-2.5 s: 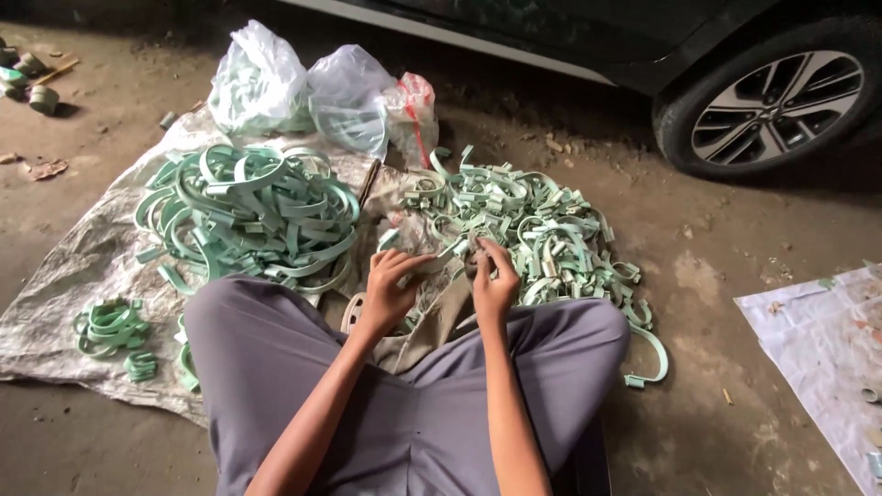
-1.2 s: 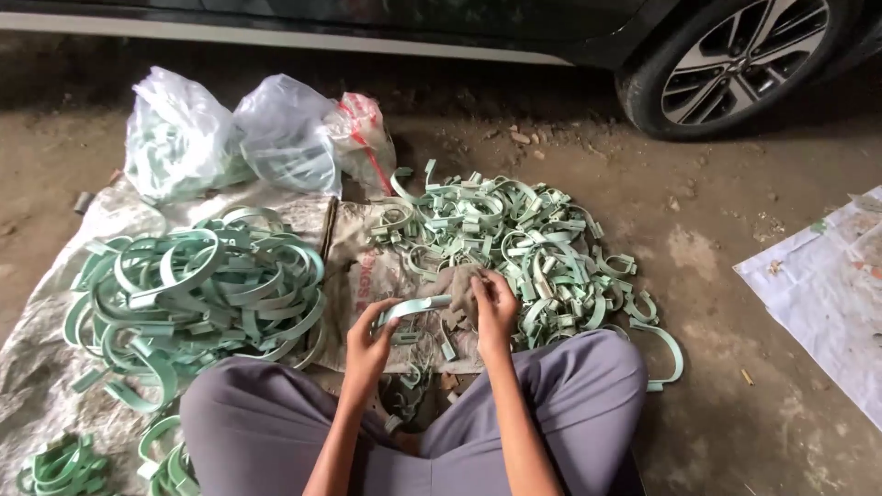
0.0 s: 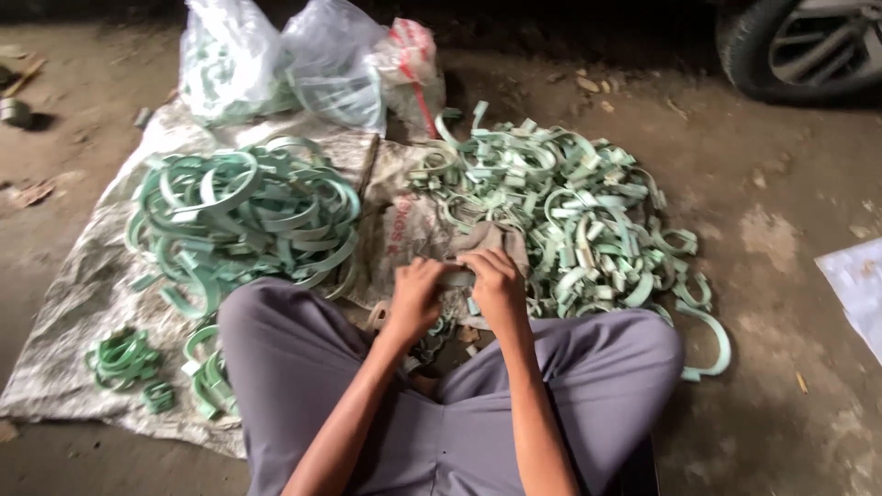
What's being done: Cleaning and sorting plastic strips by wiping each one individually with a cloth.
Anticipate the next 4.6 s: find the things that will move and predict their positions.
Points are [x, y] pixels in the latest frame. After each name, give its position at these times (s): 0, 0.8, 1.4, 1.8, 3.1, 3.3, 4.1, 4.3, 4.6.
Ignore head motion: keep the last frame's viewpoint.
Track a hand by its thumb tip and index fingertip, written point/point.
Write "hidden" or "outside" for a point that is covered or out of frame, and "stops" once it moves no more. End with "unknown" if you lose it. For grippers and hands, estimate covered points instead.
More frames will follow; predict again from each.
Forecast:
brown wiping cloth: [482, 251] [493, 265] [499, 265] [526, 258] [482, 269] [475, 258] stops
curved pale green plastic strip: hidden hidden hidden hidden [590, 224] [590, 220] [660, 184] [655, 158] [568, 192]
left hand: [440, 297]/[452, 272] [190, 161]/[175, 157] [248, 169]/[236, 149] [352, 195]/[345, 177] [436, 235]/[425, 233] [444, 224]/[443, 237] [452, 251]/[451, 235] [445, 246]/[451, 250] [444, 253]/[448, 252]
right hand: [476, 263]/[457, 261] [525, 251]/[530, 241] [536, 255]/[540, 244] [574, 258]/[573, 247] [571, 261]/[596, 246] [586, 257]/[597, 248] [702, 229]/[710, 231] [718, 220]/[709, 222] [622, 240]/[615, 238]

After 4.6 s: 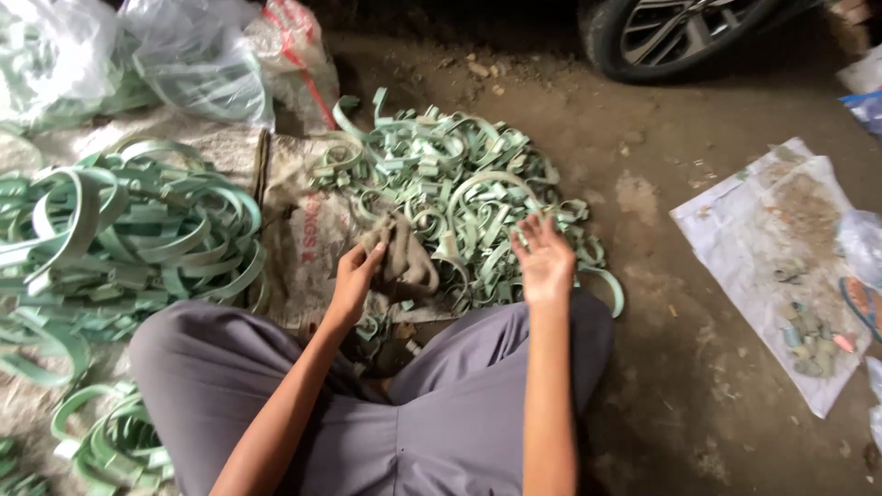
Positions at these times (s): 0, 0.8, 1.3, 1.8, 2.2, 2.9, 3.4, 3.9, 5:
brown wiping cloth: [402, 256] [394, 248] [381, 265] [394, 255] [401, 259] [395, 265] stops
curved pale green plastic strip: [493, 178] [410, 218] [440, 194] [431, 197] [428, 204] stops
left hand: [374, 252]/[378, 249] [361, 227]/[365, 216] [333, 244]/[341, 242] [370, 258]/[377, 250] [387, 249]/[386, 245] [385, 251]/[387, 240] [394, 257]/[395, 242] [379, 247]/[385, 257] [397, 261]/[397, 243]
right hand: [548, 218]/[540, 217] [441, 253]/[438, 242] [480, 243]/[472, 226] [474, 243]/[465, 229] [466, 247]/[456, 231] [465, 249]/[453, 236] [465, 247]/[454, 236] [458, 249]/[446, 239] [470, 247]/[459, 233]

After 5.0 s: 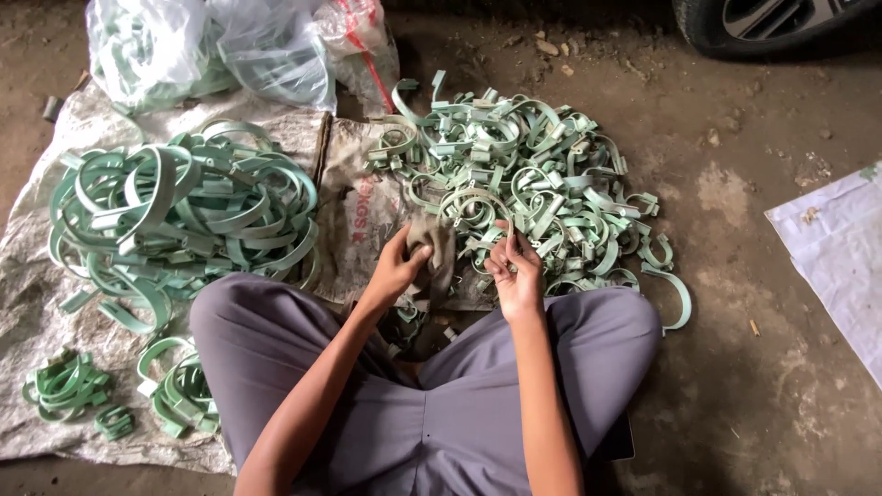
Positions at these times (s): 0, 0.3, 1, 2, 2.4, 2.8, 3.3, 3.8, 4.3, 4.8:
brown wiping cloth: [431, 254] [429, 250] [430, 252] [431, 255] [428, 250] [429, 252] [428, 257] [426, 258] [373, 234] [391, 235]
curved pale green plastic strip: [473, 194] [462, 195] [462, 197] [470, 192] [469, 191] [468, 195] [473, 194] [471, 194] [493, 220] [507, 202]
left hand: [432, 248]/[433, 229] [415, 230]/[420, 215] [410, 232]/[414, 212] [420, 237]/[425, 252] [411, 233]/[413, 222] [410, 233]/[411, 212] [426, 242]/[425, 233] [430, 245]/[428, 226] [362, 217]/[363, 203] [380, 223]/[384, 215]
right hand: [508, 238]/[499, 223] [492, 238]/[484, 223] [492, 240]/[481, 226] [502, 238]/[491, 230] [499, 240]/[489, 232] [497, 239]/[485, 232] [504, 237]/[494, 231] [503, 239]/[495, 230] [539, 263]/[537, 243] [554, 257]/[549, 235]

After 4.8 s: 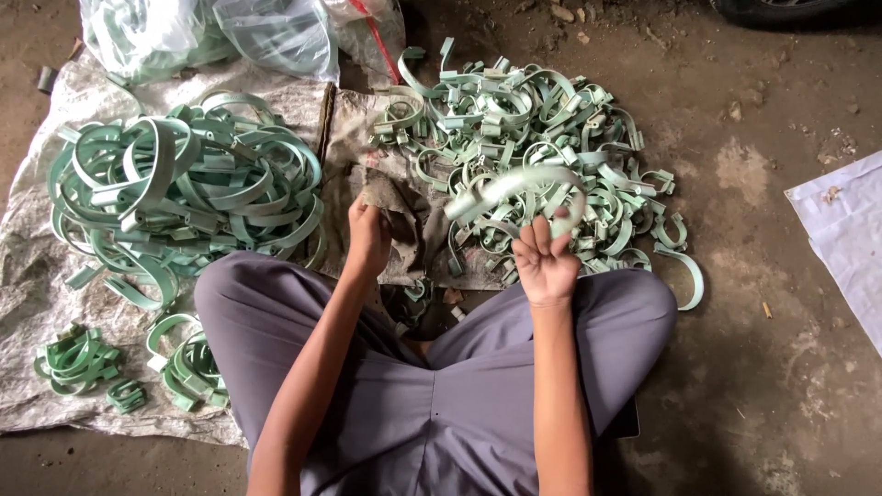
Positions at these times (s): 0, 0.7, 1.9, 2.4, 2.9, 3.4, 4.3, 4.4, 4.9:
brown wiping cloth: [400, 214] [420, 222] [428, 224] [420, 219] [429, 227] [423, 230] [416, 213] [411, 214] [405, 220]
curved pale green plastic strip: [521, 179] [482, 161] [488, 160] [482, 160] [489, 164] [478, 168] [445, 253] [444, 248] [472, 190]
left hand: [388, 201]/[392, 192] [427, 209]/[424, 191] [444, 226]/[442, 204] [424, 215]/[422, 211] [438, 223]/[436, 216] [426, 223]/[423, 218] [416, 207]/[412, 215] [409, 205]/[405, 219] [401, 204]/[414, 206]
right hand: [569, 236]/[564, 214] [522, 217]/[513, 197] [522, 214]/[512, 198] [514, 216]/[503, 201] [520, 216]/[510, 201] [518, 220]/[503, 203] [478, 275]/[473, 253] [476, 272]/[475, 247] [511, 235]/[502, 206]

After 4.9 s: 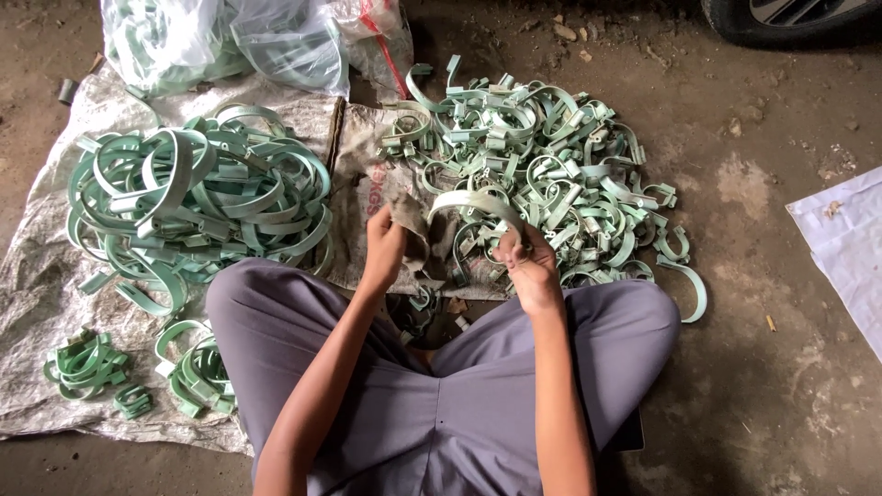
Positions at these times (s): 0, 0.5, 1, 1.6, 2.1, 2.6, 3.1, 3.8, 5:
brown wiping cloth: [411, 229] [384, 211] [411, 226] [417, 224] [422, 225] [423, 227] [418, 229] [397, 219] [424, 229]
curved pale green plastic strip: [477, 200] [493, 224] [463, 207] [467, 212] [467, 229] [461, 220] [459, 211] [490, 187] [464, 212]
left hand: [407, 213]/[420, 215] [372, 186]/[386, 175] [402, 199]/[422, 186] [402, 200]/[419, 184] [403, 201]/[425, 185] [402, 202]/[422, 216] [403, 196]/[427, 207] [373, 195]/[388, 211] [409, 208]/[426, 195]
right hand: [515, 244]/[505, 216] [540, 267]/[537, 271] [486, 242]/[483, 223] [485, 238]/[481, 222] [471, 244]/[475, 227] [472, 243]/[477, 224] [479, 248]/[478, 230] [525, 241]/[522, 222] [490, 243]/[488, 222]

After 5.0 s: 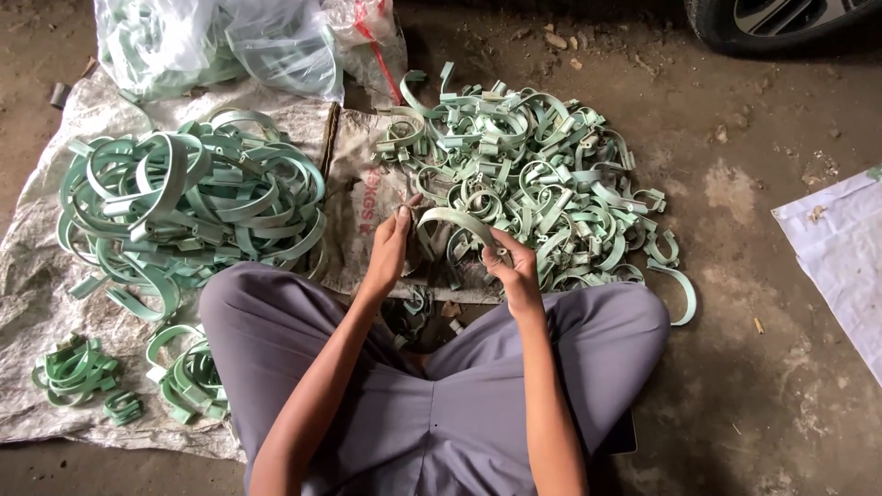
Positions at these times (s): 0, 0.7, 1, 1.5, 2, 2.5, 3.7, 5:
brown wiping cloth: [418, 234] [417, 230] [428, 236] [423, 226] [421, 222] [438, 234] [433, 238] [410, 248]
curved pale green plastic strip: [458, 218] [445, 240] [452, 248] [441, 246] [437, 246] [446, 256] [447, 253] [424, 267]
left hand: [403, 214]/[420, 201] [401, 208]/[429, 221] [417, 216]/[437, 199] [408, 210]/[428, 194] [412, 209]/[427, 192] [435, 227]/[443, 198] [424, 227]/[447, 219] [381, 210]/[409, 196]
right hand: [483, 248]/[481, 228] [447, 259]/[449, 239] [448, 259]/[449, 241] [446, 265]/[448, 245] [442, 261]/[443, 240] [445, 266]/[442, 249] [446, 272]/[455, 232] [445, 258]/[439, 262]

